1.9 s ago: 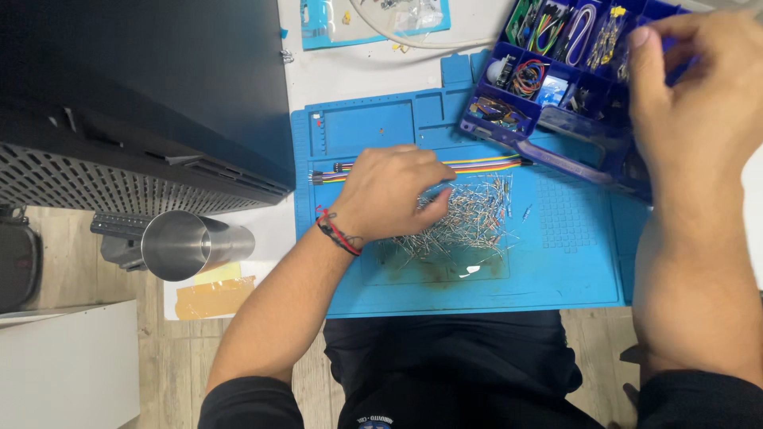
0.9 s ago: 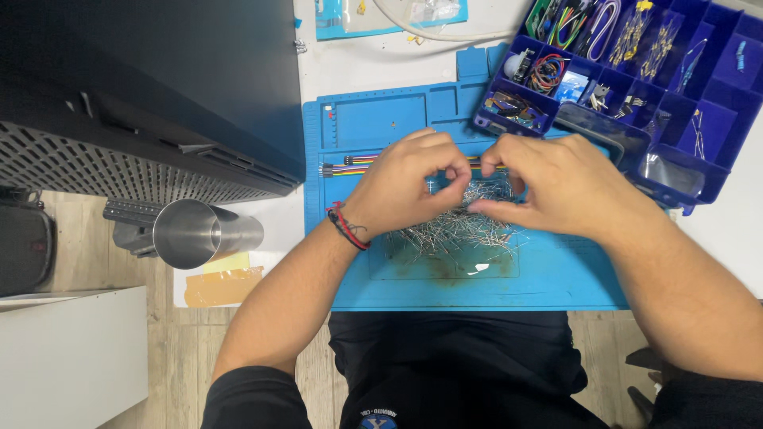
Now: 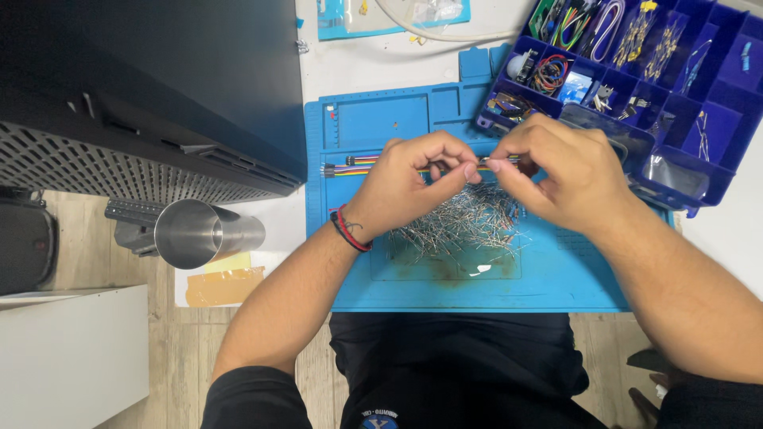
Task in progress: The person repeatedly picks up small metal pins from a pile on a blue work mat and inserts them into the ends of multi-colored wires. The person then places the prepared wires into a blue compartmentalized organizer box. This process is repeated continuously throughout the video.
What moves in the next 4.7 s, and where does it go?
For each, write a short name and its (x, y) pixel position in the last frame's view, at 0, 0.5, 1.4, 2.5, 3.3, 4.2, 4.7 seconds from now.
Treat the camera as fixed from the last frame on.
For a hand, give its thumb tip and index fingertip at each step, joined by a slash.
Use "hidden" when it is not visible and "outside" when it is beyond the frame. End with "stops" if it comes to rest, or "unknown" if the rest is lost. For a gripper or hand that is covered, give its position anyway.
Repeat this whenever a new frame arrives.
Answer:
left hand: (473, 170)/(476, 167) (492, 186)/(489, 159) (479, 173)/(485, 161) (481, 174)/(478, 168) (478, 174)/(486, 167) (476, 168)/(485, 162) (477, 166)/(470, 138)
right hand: (494, 157)/(502, 156) (498, 154)/(510, 154) (497, 165)/(507, 166) (493, 165)/(500, 163) (493, 167)/(500, 166) (489, 165)/(500, 167) (602, 91)/(616, 100)

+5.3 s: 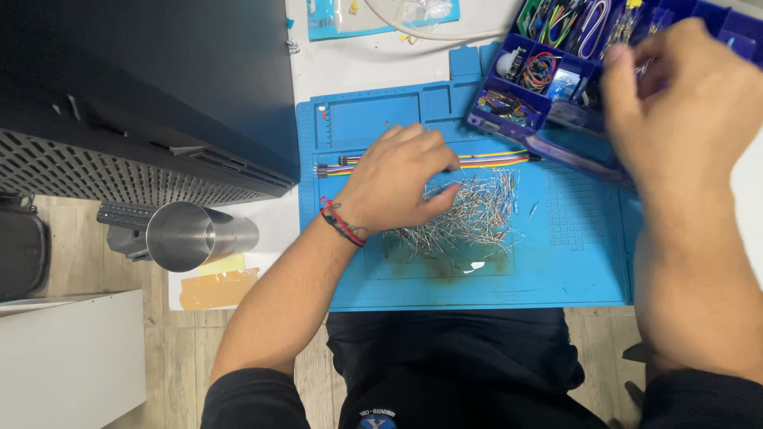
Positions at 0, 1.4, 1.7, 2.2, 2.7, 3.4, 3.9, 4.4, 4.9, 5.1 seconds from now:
left hand: (457, 189)/(452, 173) (455, 187)/(453, 186) (452, 182)/(445, 184) (455, 170)/(450, 172) (468, 166)/(466, 166) (469, 162)/(471, 160) (469, 163)/(472, 160) (472, 166)/(473, 160) (469, 164)/(468, 167) (467, 164)/(467, 166)
right hand: (618, 51)/(637, 68) (485, 162)/(513, 167) (483, 164)/(510, 168) (481, 171)/(482, 154) (476, 165)/(478, 153) (473, 161)/(479, 157) (473, 159)/(477, 157) (477, 164)/(482, 159) (473, 167)/(477, 164) (471, 166)/(477, 164)

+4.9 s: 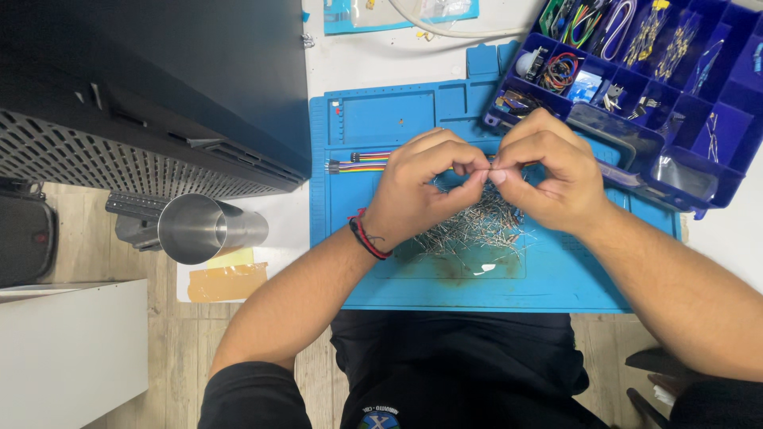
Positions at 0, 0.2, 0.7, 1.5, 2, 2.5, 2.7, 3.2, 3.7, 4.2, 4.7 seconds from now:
small resistor with thin metal leads: (490, 169) (489, 167) (491, 165) (490, 151) (496, 156) (496, 156) (495, 158) (493, 162) (490, 161) (492, 156) (499, 145)
left hand: (486, 165)/(486, 168) (485, 165)/(485, 167) (480, 163)/(481, 165) (479, 158)/(475, 143) (494, 165)/(490, 151) (488, 162)/(487, 144) (485, 161)/(488, 153) (486, 166)/(492, 161) (481, 158)/(487, 158) (480, 157)/(489, 155) (472, 150)/(477, 147)
right hand: (489, 168)/(493, 165) (487, 167)/(494, 165) (495, 166)/(502, 162) (495, 146)/(498, 144) (501, 148)/(500, 145) (507, 149)/(508, 145) (507, 152)/(506, 149) (498, 159)/(500, 156) (496, 157)/(498, 155) (496, 151)/(498, 149) (508, 136)/(519, 140)

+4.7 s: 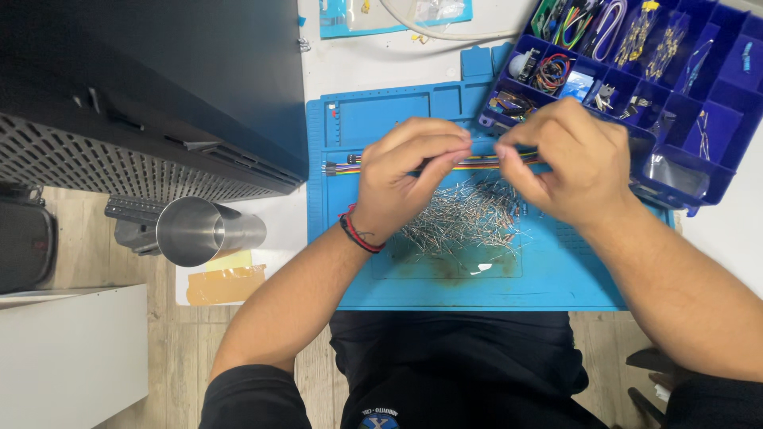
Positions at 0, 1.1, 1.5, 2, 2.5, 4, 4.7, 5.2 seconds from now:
left hand: (465, 150)/(470, 147) (455, 156)/(452, 138) (468, 189)/(480, 189) (411, 240)/(399, 198) (430, 215)/(421, 191) (460, 178)/(459, 172) (458, 174)/(460, 148) (456, 171)/(466, 160)
right hand: (501, 136)/(512, 140) (717, 19)/(736, 54) (574, 99)/(607, 92) (466, 232)/(456, 194) (450, 188)/(457, 185) (467, 172)/(476, 163) (467, 164)/(466, 161) (473, 162)/(471, 166)

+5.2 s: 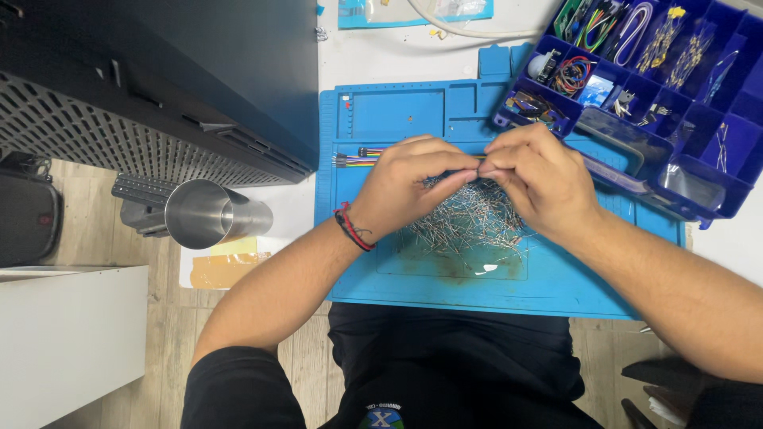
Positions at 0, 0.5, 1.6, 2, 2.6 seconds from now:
right hand: (489, 162)/(486, 166) (486, 163)/(483, 161) (489, 170)/(487, 158) (481, 180)/(487, 153) (485, 168)/(487, 166)

